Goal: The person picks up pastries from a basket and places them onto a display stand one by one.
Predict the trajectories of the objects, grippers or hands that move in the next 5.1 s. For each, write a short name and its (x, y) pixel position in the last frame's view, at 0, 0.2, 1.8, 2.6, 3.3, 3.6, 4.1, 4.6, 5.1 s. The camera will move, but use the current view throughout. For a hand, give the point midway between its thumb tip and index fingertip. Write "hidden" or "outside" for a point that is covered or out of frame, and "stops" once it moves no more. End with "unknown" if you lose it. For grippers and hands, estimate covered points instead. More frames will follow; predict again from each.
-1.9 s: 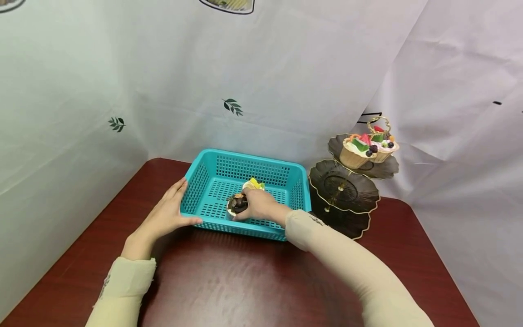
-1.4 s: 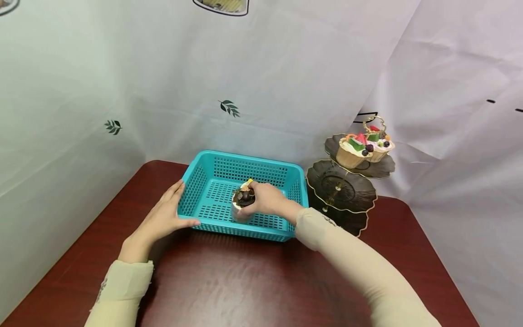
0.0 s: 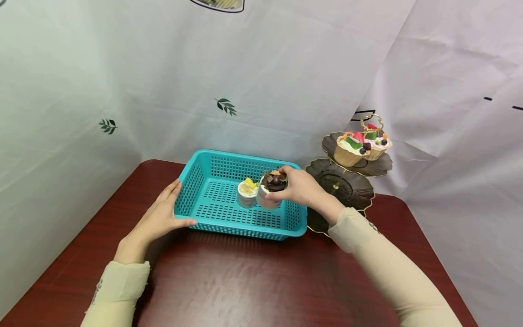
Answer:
chocolate-topped pink cake: (272, 189) (277, 187) (315, 184) (321, 185) (327, 184) (330, 184) (334, 184) stops
right hand: (268, 185) (272, 183) (313, 181) (319, 180) (326, 179) (330, 180) (336, 176) stops

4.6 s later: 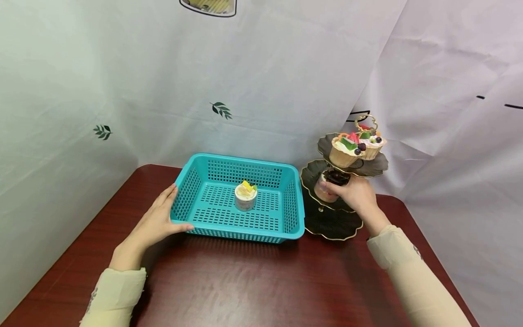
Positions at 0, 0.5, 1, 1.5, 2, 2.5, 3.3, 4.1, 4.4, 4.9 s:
right hand: (331, 181) (332, 177) (335, 179) (340, 183) (348, 191) (323, 197) (288, 199) (264, 192) (259, 190) (251, 189)

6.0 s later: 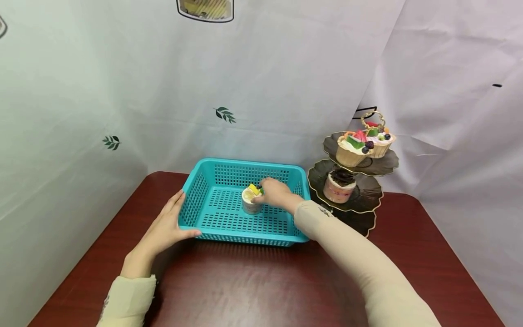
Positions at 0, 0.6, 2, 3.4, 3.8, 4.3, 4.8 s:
cream cake with yellow fruit topping: (253, 199) (253, 199) (255, 197) (266, 199) (271, 201) (276, 202) (286, 203)
right hand: (250, 195) (248, 197) (250, 198) (263, 201) (268, 202) (272, 201) (284, 201)

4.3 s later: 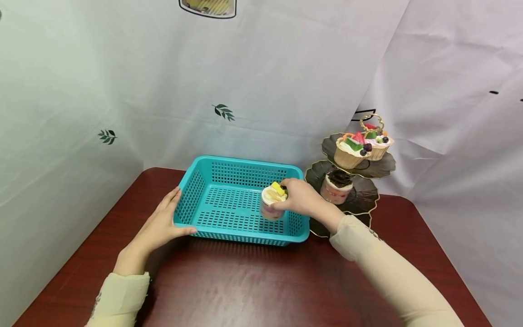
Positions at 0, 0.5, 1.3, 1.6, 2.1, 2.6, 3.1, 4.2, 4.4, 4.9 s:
cream cake with yellow fruit topping: (274, 202) (284, 203) (305, 202) (313, 201) (325, 200) (343, 200) (362, 199) (369, 189) (367, 188) (361, 188)
right hand: (270, 201) (281, 201) (306, 199) (314, 198) (329, 197) (348, 196) (366, 194) (373, 186) (368, 180) (360, 174)

